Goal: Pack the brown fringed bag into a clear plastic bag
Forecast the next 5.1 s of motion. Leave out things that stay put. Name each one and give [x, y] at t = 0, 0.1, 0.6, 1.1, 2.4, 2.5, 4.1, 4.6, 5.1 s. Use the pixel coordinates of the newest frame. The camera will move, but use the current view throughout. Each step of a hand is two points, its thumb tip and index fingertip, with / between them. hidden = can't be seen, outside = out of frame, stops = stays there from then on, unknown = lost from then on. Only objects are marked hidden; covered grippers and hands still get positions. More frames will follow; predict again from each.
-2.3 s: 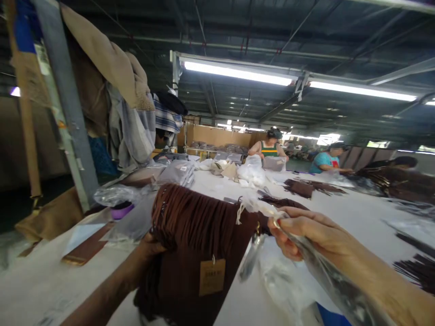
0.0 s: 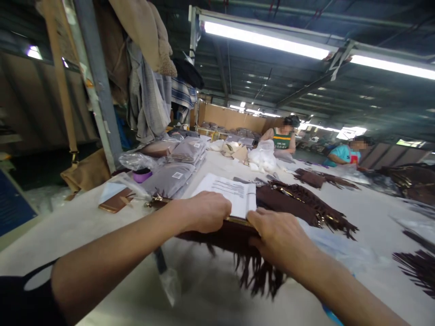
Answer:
brown fringed bag with tag: [221, 241] [216, 263] [217, 264] [212, 238] [206, 263] [204, 266] [201, 262] [202, 250] [215, 260]
left hand: [212, 220]/[215, 224] [203, 232]/[207, 235] [169, 228]/[171, 232] [171, 237]/[177, 234] [209, 291]/[230, 284] [218, 295]/[234, 286] [154, 285]/[143, 295] [156, 247]/[176, 244] [205, 265]/[199, 238]
right hand: [256, 233]/[248, 223] [256, 253]/[257, 250] [268, 252]/[270, 254] [260, 268]/[244, 257] [253, 251]/[248, 237] [244, 248]/[245, 237] unknown

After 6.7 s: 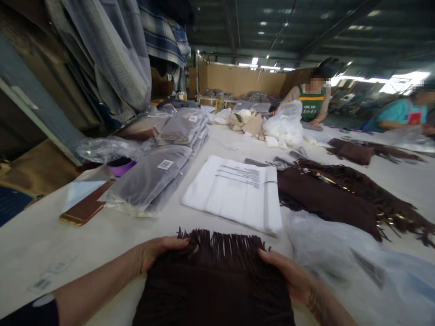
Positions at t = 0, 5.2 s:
crumpled translucent white plastic bag: [357, 267] [386, 250]
left hand: [190, 244]/[199, 253] [424, 276]/[425, 229]
right hand: [258, 253]/[247, 265] [389, 257]/[368, 246]

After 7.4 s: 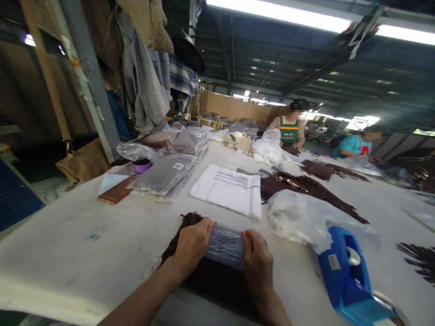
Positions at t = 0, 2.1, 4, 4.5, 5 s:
small clear plastic pouch: [226, 247] [218, 242] [212, 234] stops
left hand: [208, 225]/[209, 230] outside/[86, 299] [207, 199]/[213, 195] [206, 199]/[211, 200] [218, 203]/[220, 194]
right hand: [247, 237]/[242, 239] [208, 254]/[213, 236] [255, 214]/[254, 216] [239, 210]/[232, 207] [236, 205]/[239, 208]

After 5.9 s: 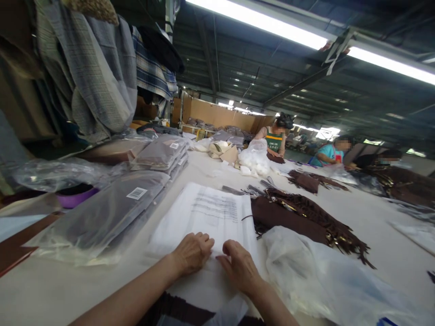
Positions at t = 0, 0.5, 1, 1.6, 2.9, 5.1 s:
brown fringed bag: [289, 221] [286, 218] [279, 211] [277, 205] hidden [276, 219]
large clear printed plastic bag: [209, 225] [205, 223] [205, 223] [205, 223] [205, 223] [210, 236]
right hand: [222, 251]/[224, 253] [265, 219]/[262, 214] [277, 210]/[275, 210] [278, 203]/[279, 199] unknown

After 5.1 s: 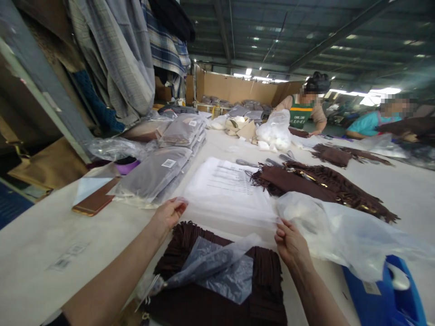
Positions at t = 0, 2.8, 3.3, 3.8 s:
brown fringed bag with tag: [217, 281] [228, 290] [225, 268] [222, 260]
small clear plastic pouch: [219, 269] [237, 274] [227, 248] [224, 239]
large clear printed plastic bag: [230, 195] [230, 239] [224, 233] [222, 229]

